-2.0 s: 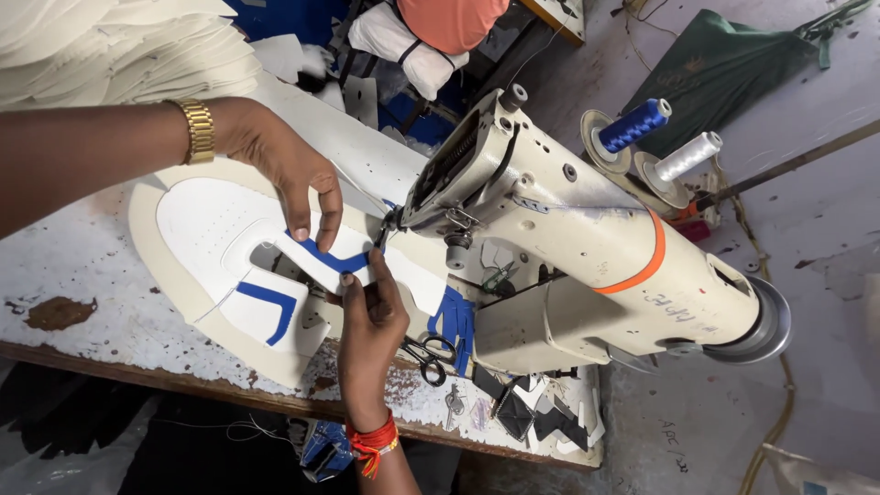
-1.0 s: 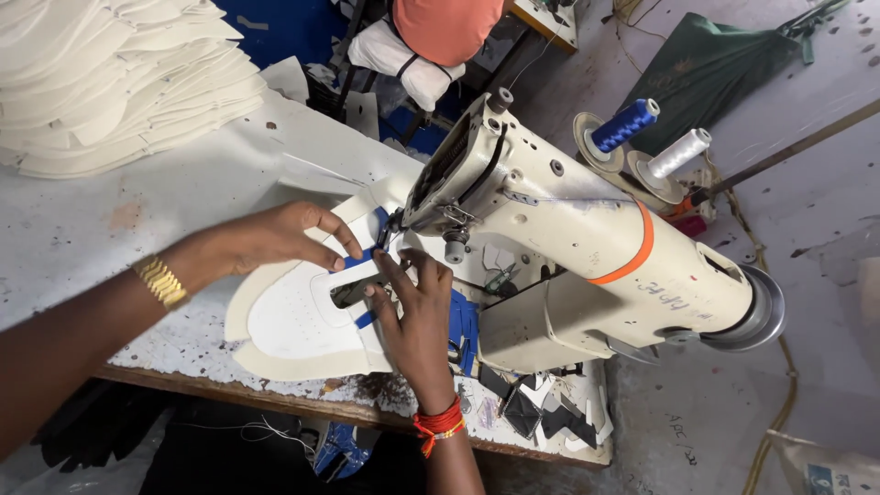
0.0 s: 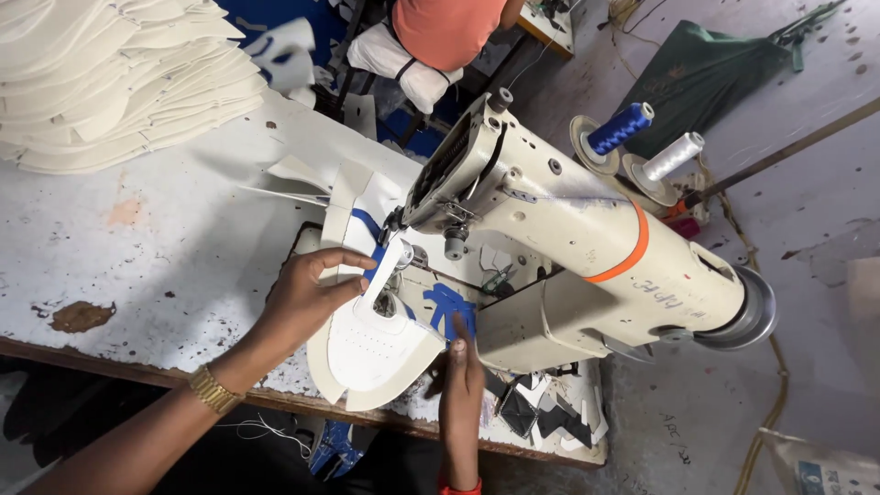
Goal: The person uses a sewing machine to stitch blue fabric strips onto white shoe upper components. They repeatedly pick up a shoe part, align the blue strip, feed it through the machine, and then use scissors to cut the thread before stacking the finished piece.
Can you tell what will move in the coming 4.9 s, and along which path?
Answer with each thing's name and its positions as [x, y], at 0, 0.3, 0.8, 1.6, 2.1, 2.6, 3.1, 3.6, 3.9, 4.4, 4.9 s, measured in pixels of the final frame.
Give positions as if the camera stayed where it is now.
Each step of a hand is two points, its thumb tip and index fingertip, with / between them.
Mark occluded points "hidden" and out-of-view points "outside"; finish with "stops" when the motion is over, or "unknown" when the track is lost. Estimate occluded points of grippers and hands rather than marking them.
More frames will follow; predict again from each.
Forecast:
white shoe upper with cream border: [378, 296] [398, 283] [400, 264] [370, 227] [370, 227] [370, 227] [370, 227] [370, 227] [410, 244] [382, 254] [403, 254]
black metal scissors: [423, 329] [423, 329] [423, 329] [423, 329] [395, 359] [307, 312] [307, 301] [367, 340] [409, 327] hidden hidden
angled blue fabric strip: [377, 247] [379, 241] [381, 226] [358, 197] [358, 197] [358, 197] [358, 197] [358, 197] [381, 214] [337, 255] [376, 282]
left hand: [368, 288]/[376, 269] [370, 287]/[379, 265] [375, 275]/[381, 254] [338, 220]/[324, 191] [324, 192]/[327, 178] [297, 236]/[285, 214] [289, 240]/[288, 230] [230, 215]/[174, 172] [388, 193]/[415, 186] [376, 244]/[375, 232] [374, 273]/[371, 234]
right hand: [461, 340]/[455, 320] [451, 321]/[459, 300] [420, 320]/[435, 292] [455, 329]/[457, 304] [438, 396]/[431, 365] [307, 349]/[326, 304] [307, 334]/[324, 282] [370, 389]/[376, 342] [406, 382]/[406, 340] [407, 306]/[402, 253] [420, 291]/[408, 249]

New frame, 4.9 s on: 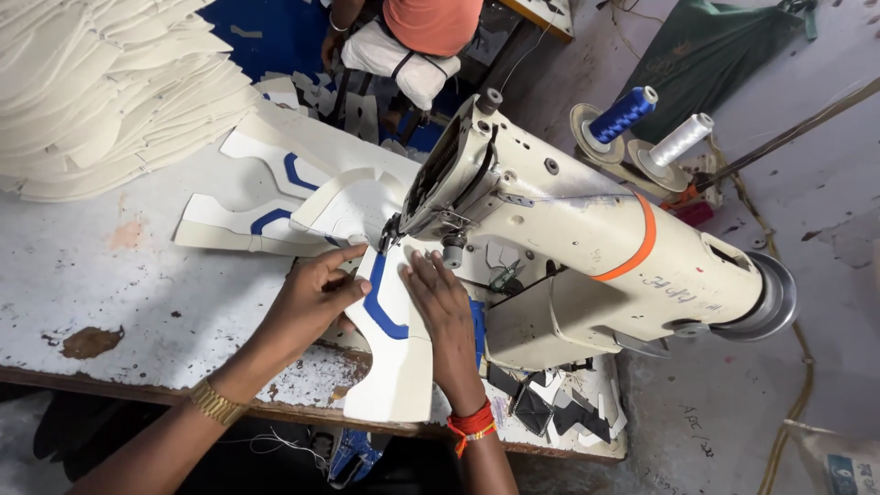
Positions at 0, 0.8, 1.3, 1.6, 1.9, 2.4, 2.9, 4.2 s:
white shoe upper with cream border: [392, 275] [375, 259] [375, 254] [372, 243] [376, 238] [377, 241] [375, 240] [395, 246]
angled blue fabric strip: [373, 300] [373, 268] [378, 261] [375, 259] [378, 257] [375, 247] hidden hidden
left hand: [372, 289]/[368, 247] [361, 256]/[361, 227] [372, 237]/[379, 215] [372, 235]/[379, 236] [367, 268]/[356, 234] [368, 239]/[365, 215] [377, 222]/[395, 209] outside
right hand: [420, 303]/[405, 262] [395, 294]/[393, 249] [420, 293]/[397, 246] [415, 306]/[398, 252] [409, 298]/[399, 247] [415, 289]/[400, 240] [408, 291]/[407, 239] [370, 402]/[369, 377]

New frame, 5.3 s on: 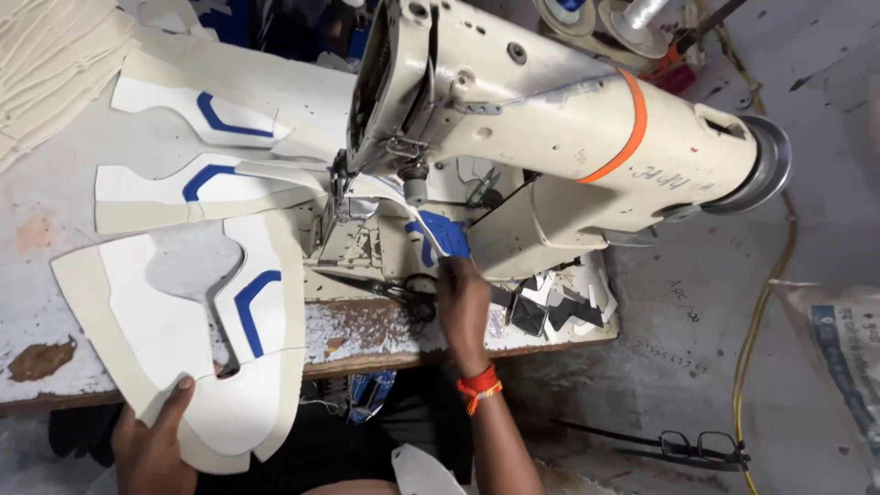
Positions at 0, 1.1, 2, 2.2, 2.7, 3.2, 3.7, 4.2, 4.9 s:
white shoe upper with cream border: [206, 337] [216, 347] [221, 363] [224, 362] [223, 360] [236, 357] [253, 356] [263, 367] [285, 349]
angled blue fabric strip: hidden [477, 265] [175, 342] [179, 341] [194, 337] [220, 339] [244, 323] [265, 316] [323, 311]
left hand: [184, 383]/[181, 368] [185, 388]/[187, 375] [191, 389]/[191, 372] [202, 391]/[192, 371] [208, 396]/[196, 373] [226, 399]/[207, 369] [256, 386]/[261, 371] [255, 388]/[268, 360] [270, 347]/[301, 325]
right hand: [441, 270]/[442, 262] [479, 271]/[487, 272] [195, 359]/[175, 343] [195, 359]/[174, 345] [205, 325]/[197, 289] [223, 340]/[205, 322] [246, 334]/[224, 308] [274, 327]/[250, 296] [341, 305]/[345, 263]

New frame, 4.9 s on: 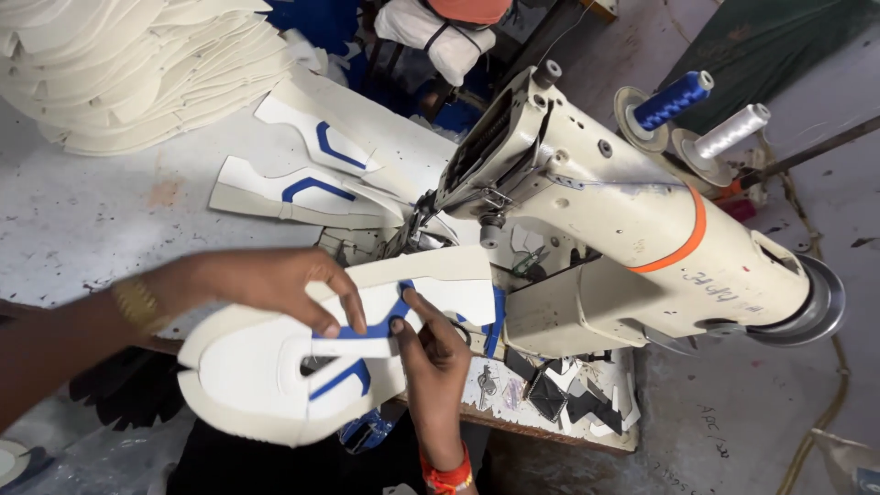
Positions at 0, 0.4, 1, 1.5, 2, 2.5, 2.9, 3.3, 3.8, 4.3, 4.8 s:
white shoe upper with cream border: [337, 351] [331, 294] [327, 257] [328, 246] [336, 273] [365, 282] [383, 280] [415, 297] [420, 291] [428, 285] [432, 283]
angled blue fabric strip: [382, 327] [381, 282] [379, 256] [379, 249] [383, 250] [404, 246] [412, 236] [416, 240] [416, 240] [413, 236] [416, 232]
left hand: [334, 343]/[361, 333] [341, 278]/[363, 278] [346, 246]/[364, 250] [343, 232]/[362, 239] [348, 259]/[366, 255] [375, 262]/[390, 254] [380, 256]/[396, 245] [409, 279]/[416, 263] stops
right hand: [397, 327]/[411, 292] [401, 283]/[412, 256] [401, 262]/[413, 234] [396, 258]/[412, 229] [402, 262]/[408, 230] [408, 281]/[421, 243] [411, 288]/[419, 245] [452, 285]/[432, 249] [492, 333]/[474, 311] [457, 325]/[476, 290] [459, 318]/[472, 288]

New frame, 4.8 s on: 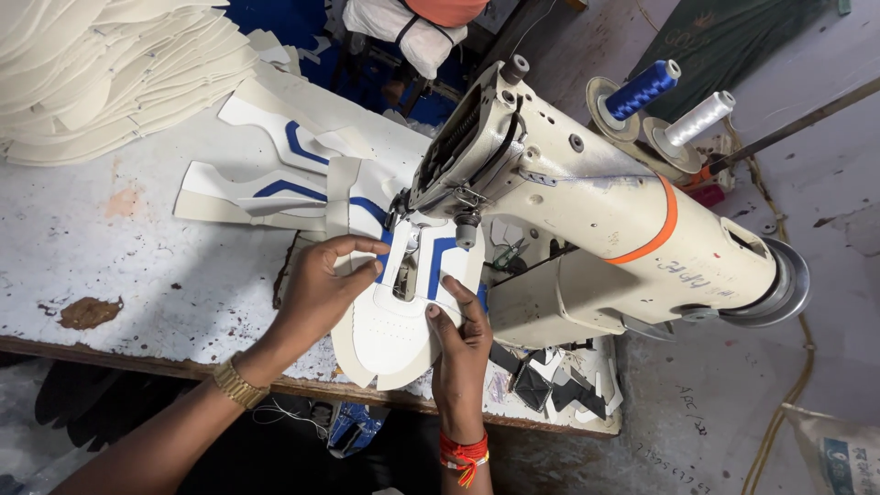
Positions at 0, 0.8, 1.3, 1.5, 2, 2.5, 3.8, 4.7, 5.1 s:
white shoe upper with cream border: [403, 275] [406, 254] [402, 251] [392, 242] [392, 242] [392, 242] [392, 242] [355, 261] [375, 268]
black metal scissors: [425, 341] [425, 341] [425, 341] [396, 333] [369, 367] [313, 308] [377, 364] [401, 371] [415, 375]
angled blue fabric strip: [384, 224] [383, 201] [382, 188] [373, 198] [373, 198] [373, 198] [373, 198] [324, 258] [357, 278]
left hand: [379, 267]/[388, 252] [379, 233]/[375, 230] [360, 209]/[355, 191] [337, 211]/[312, 200] [314, 218]/[300, 204] [299, 240]/[289, 214] [262, 136]/[252, 124] [374, 229]/[376, 217] [368, 243]/[368, 217]
right hand: [431, 309]/[443, 278] [437, 276]/[451, 248] [467, 287]/[487, 259] [435, 351]/[438, 324] [387, 404]/[383, 369] [314, 339]/[330, 292] [397, 411]/[397, 374] [396, 297]/[397, 248] [415, 278]/[394, 226]

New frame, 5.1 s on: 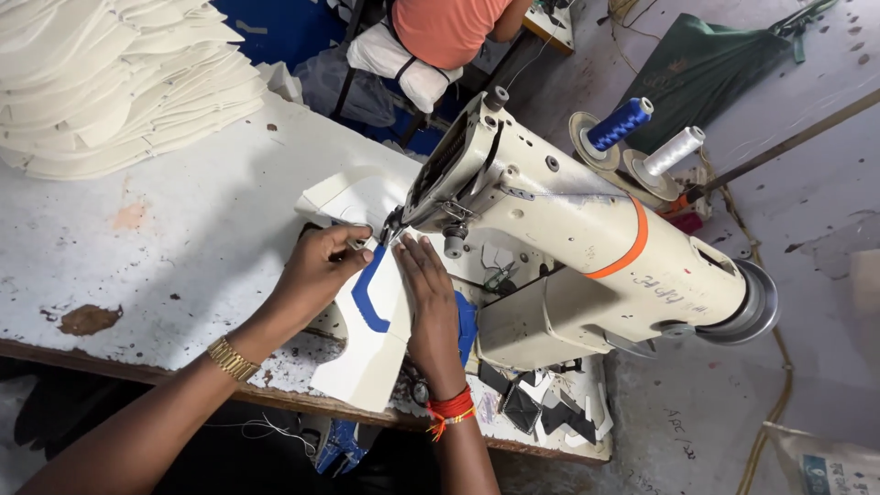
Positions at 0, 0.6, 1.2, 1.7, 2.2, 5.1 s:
white shoe upper with cream border: [378, 282] [381, 282] [382, 265] [373, 259] [374, 237] [413, 240]
angled blue fabric strip: [360, 292] [365, 292] [377, 263] [382, 256] [381, 250] hidden
left hand: [372, 258]/[372, 234] [361, 274]/[364, 242] [368, 249]/[368, 221] [375, 227]/[384, 211] [369, 261]/[359, 223] [212, 324]/[178, 275]
right hand: [415, 292]/[397, 242] [403, 312]/[389, 274] [384, 295]/[395, 242] [416, 293]/[405, 239] [408, 286]/[407, 239] unknown

